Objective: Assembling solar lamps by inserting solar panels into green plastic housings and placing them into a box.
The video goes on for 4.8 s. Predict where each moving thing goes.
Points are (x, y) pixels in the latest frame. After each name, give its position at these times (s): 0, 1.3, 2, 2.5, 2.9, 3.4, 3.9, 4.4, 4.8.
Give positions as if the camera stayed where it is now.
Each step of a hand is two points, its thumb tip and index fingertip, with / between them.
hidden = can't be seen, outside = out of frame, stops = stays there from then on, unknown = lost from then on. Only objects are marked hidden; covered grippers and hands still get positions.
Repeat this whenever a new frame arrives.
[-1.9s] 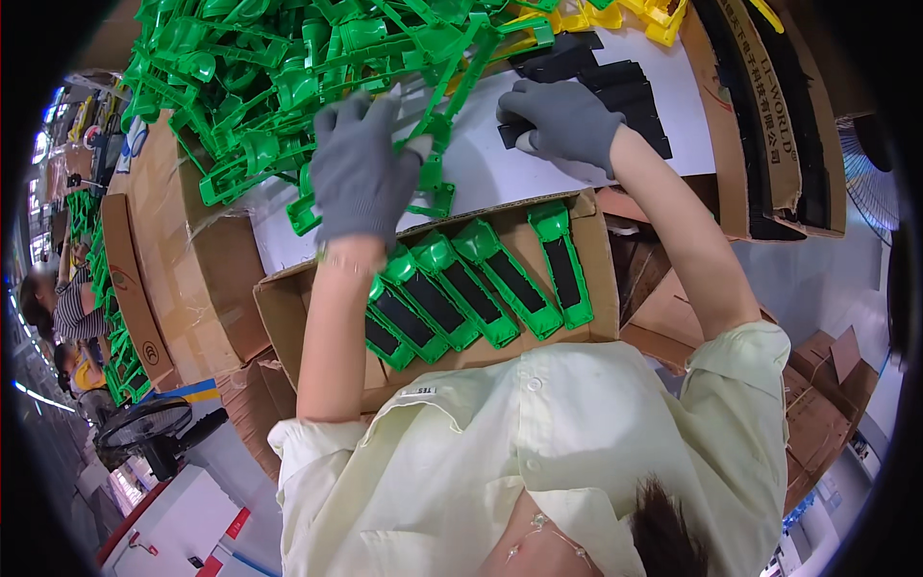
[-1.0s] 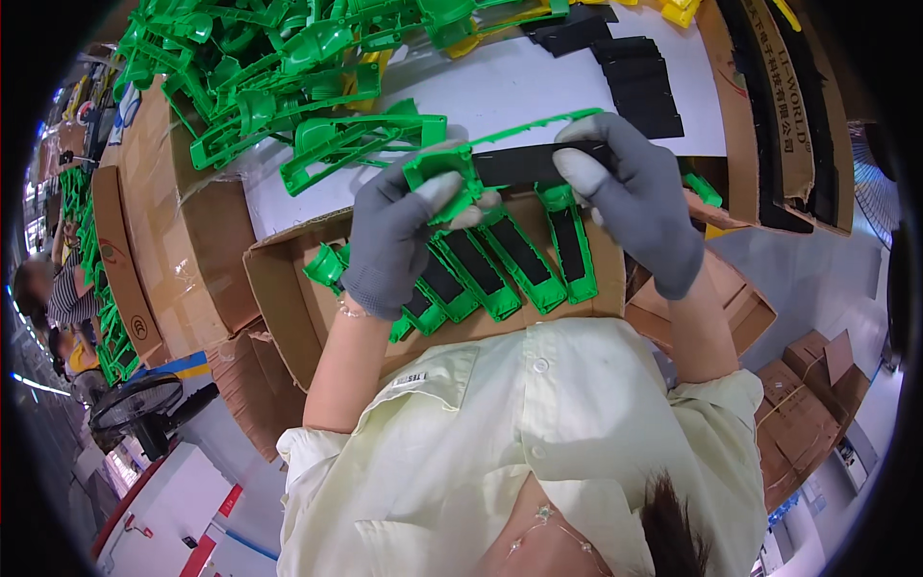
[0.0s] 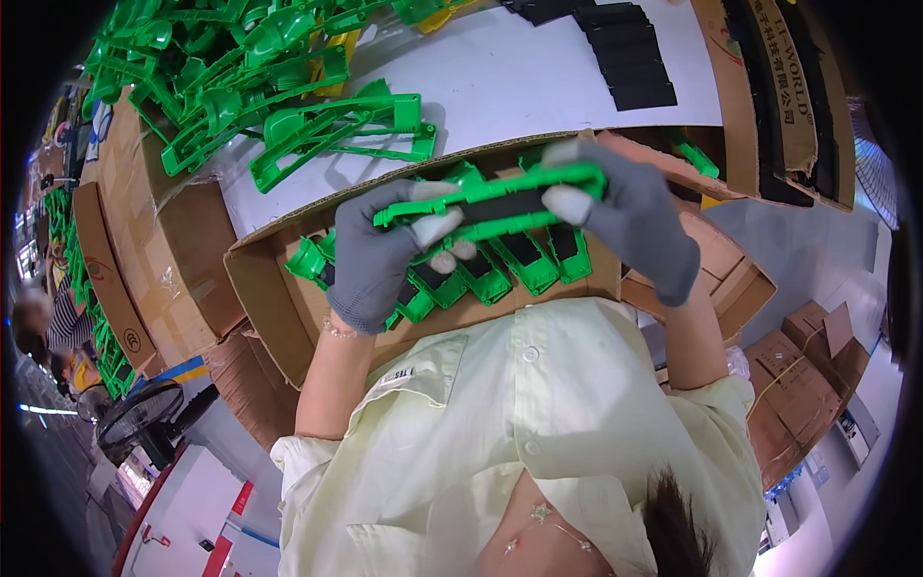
green plastic lamp housing: (490, 205) (540, 227) stops
black solar panel: (508, 206) (552, 231) stops
green plastic lamp housing: hidden (334, 114) (298, 92) (317, 20) (490, 152) (466, 147) (485, 174) (497, 186) (492, 216)
black solar panel: hidden (545, 4) (460, 29) (427, 110) (481, 299) (609, 120) (523, 168) (524, 184) (510, 218)
left hand: (453, 215)/(457, 194) (323, 139)/(310, 95) (267, 138)/(250, 108) (359, 43)/outside (418, 112)/(468, 180) (385, 174)/(416, 158) (440, 188)/(452, 160) (460, 199)/(470, 174) (458, 226)/(458, 203)
right hand: (556, 191)/(569, 167) (579, 12)/outside (478, 45)/(483, 21) (464, 106)/(454, 83) (512, 255)/(494, 219) (624, 142)/(619, 108) (560, 159)/(552, 146) (553, 175)/(561, 168) (569, 168)/(600, 137)

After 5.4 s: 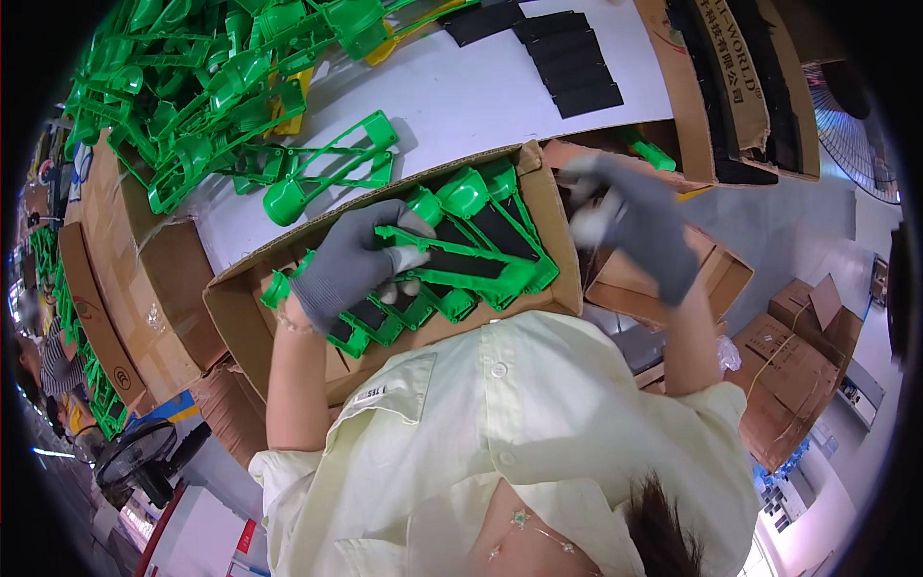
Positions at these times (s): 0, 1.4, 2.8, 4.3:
green plastic lamp housing: (459, 261) (487, 280) stops
green plastic lamp housing: (330, 167) (429, 194) (456, 207) (464, 217)
black solar panel: hidden (456, 195) (473, 233) (472, 219)
left hand: (433, 256)/(433, 240) (387, 216)/(400, 190) (436, 220)/(449, 183) (432, 236)/(434, 211)
right hand: (578, 207)/(579, 173) (515, 181)/(511, 171) (522, 212)/(516, 205) (533, 172)/(560, 130)

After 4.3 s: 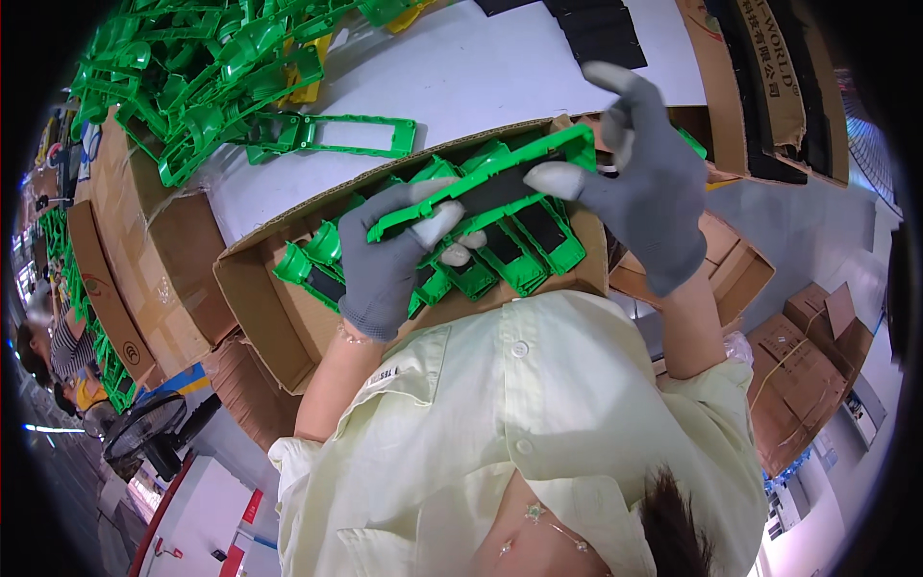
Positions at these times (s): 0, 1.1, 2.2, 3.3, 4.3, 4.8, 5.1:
green plastic lamp housing: (487, 190) (410, 268) stops
black solar panel: (498, 192) (422, 278) stops
green plastic lamp housing: hidden (218, 131) (424, 145) (479, 204) (451, 293) (359, 291) (377, 254)
black solar panel: hidden (604, 60) (603, 67) (495, 205) (400, 266) (364, 291) (381, 259)
left hand: (452, 209)/(455, 183) (290, 147)/(305, 110) (372, 168)/(380, 141) (443, 217)/(447, 191) (416, 304)/(416, 288) (320, 294)/(318, 276) (323, 240)/(296, 219)
right hand: (562, 146)/(592, 104) (641, 83)/(635, 62) (632, 91)/(628, 81) (544, 178)/(550, 156) (495, 279)/(503, 268) (497, 281)/(500, 241) (564, 196)/(561, 156)

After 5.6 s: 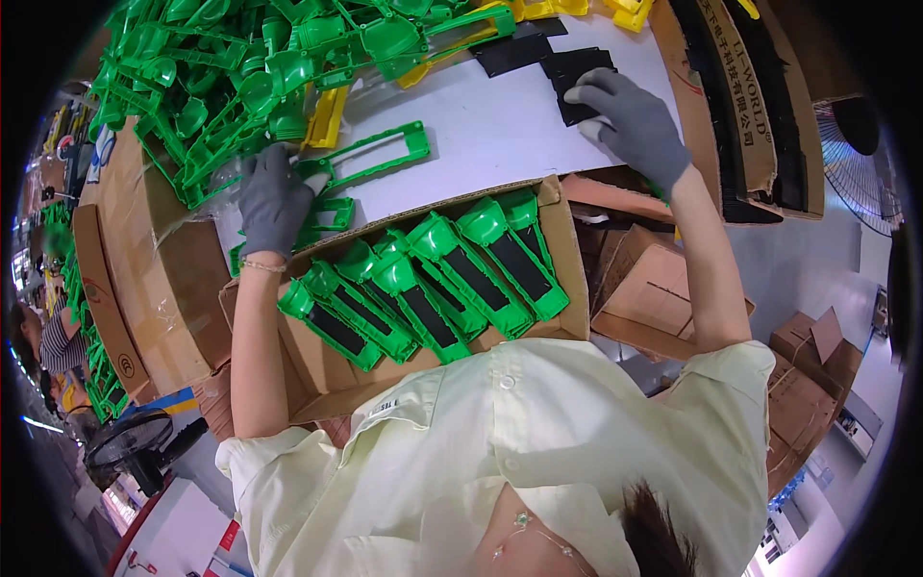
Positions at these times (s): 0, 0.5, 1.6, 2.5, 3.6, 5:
green plastic lamp housing: (363, 157) (360, 149) (460, 233) (451, 298) (319, 294) (319, 294)
black solar panel: (584, 104) (585, 101) (504, 216) hidden (354, 318) hidden
green plastic lamp housing: (325, 215) (325, 215) (325, 215) (325, 215) (309, 208) (453, 223)
black solar panel: hidden hidden (583, 125) (583, 125) (587, 111) (477, 220)
left hand: (316, 177)/(297, 149) (319, 168)/(315, 151) (429, 241)/(442, 219) (428, 303)/(427, 281) (271, 201)/(258, 198) (433, 239)/(438, 216)
right hand: (595, 117)/(585, 94) (590, 123)/(584, 95) (530, 211)/(528, 185) (508, 281)/(515, 270) (588, 124)/(594, 101) (513, 209)/(528, 175)

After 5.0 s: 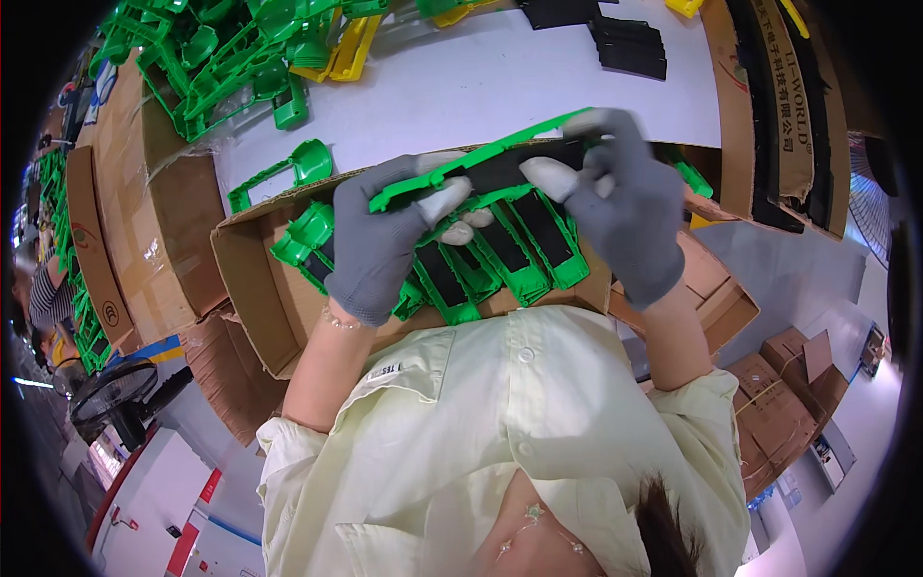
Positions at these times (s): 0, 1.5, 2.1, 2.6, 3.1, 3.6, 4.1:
green plastic lamp housing: (483, 170) (370, 253) (370, 253) hidden hidden hidden hidden
green plastic lamp housing: (281, 176) (297, 174) (296, 128) (478, 174) (495, 193) (494, 199) (471, 245)
black solar panel: hidden (628, 61) (635, 71) (563, 163) (527, 191) (514, 196) hidden
left hand: (459, 185)/(465, 162) (293, 158)/(309, 132) (241, 179)/(248, 148) (438, 179)/(451, 169) (450, 186)/(469, 175) (462, 209)/(471, 182) (443, 250)/(445, 228)
right hand: (551, 165)/(570, 132) (664, 86)/(666, 63) (649, 96)/(661, 86) (602, 173)/(592, 148) (558, 186)/(556, 171) (573, 168)/(592, 140) (529, 227)/(542, 222)

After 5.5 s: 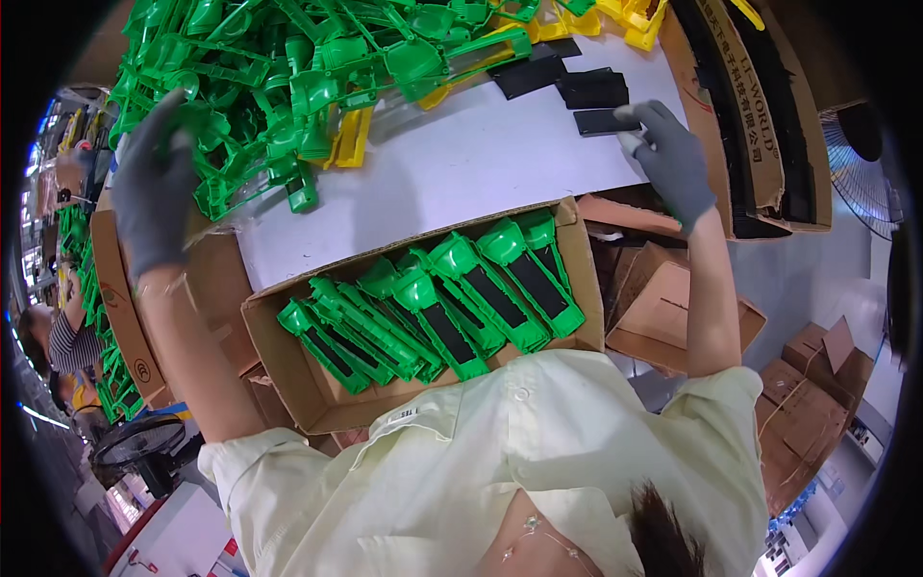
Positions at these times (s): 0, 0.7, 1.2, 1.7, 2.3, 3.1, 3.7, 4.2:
green plastic lamp housing: hidden (468, 223) (494, 258) (492, 280) (445, 332) (455, 338) (463, 349) (327, 364)
black solar panel: (606, 121) (602, 181) (517, 253) (501, 285) hidden hidden (485, 339) (327, 373)
left hand: (171, 143)/(168, 99) (422, 258)/(434, 237) (456, 272)/(463, 246) (464, 296)/(468, 273) (422, 341)/(420, 324) (422, 360)/(422, 333) (430, 386)/(442, 370) (293, 351)/(285, 326)
right hand: (618, 136)/(617, 111) (630, 152)/(623, 140) (544, 233)/(544, 221) (541, 245)/(557, 202) (492, 311)/(502, 304) (508, 298)/(509, 282) (514, 280)/(501, 240) (541, 262)/(540, 206)

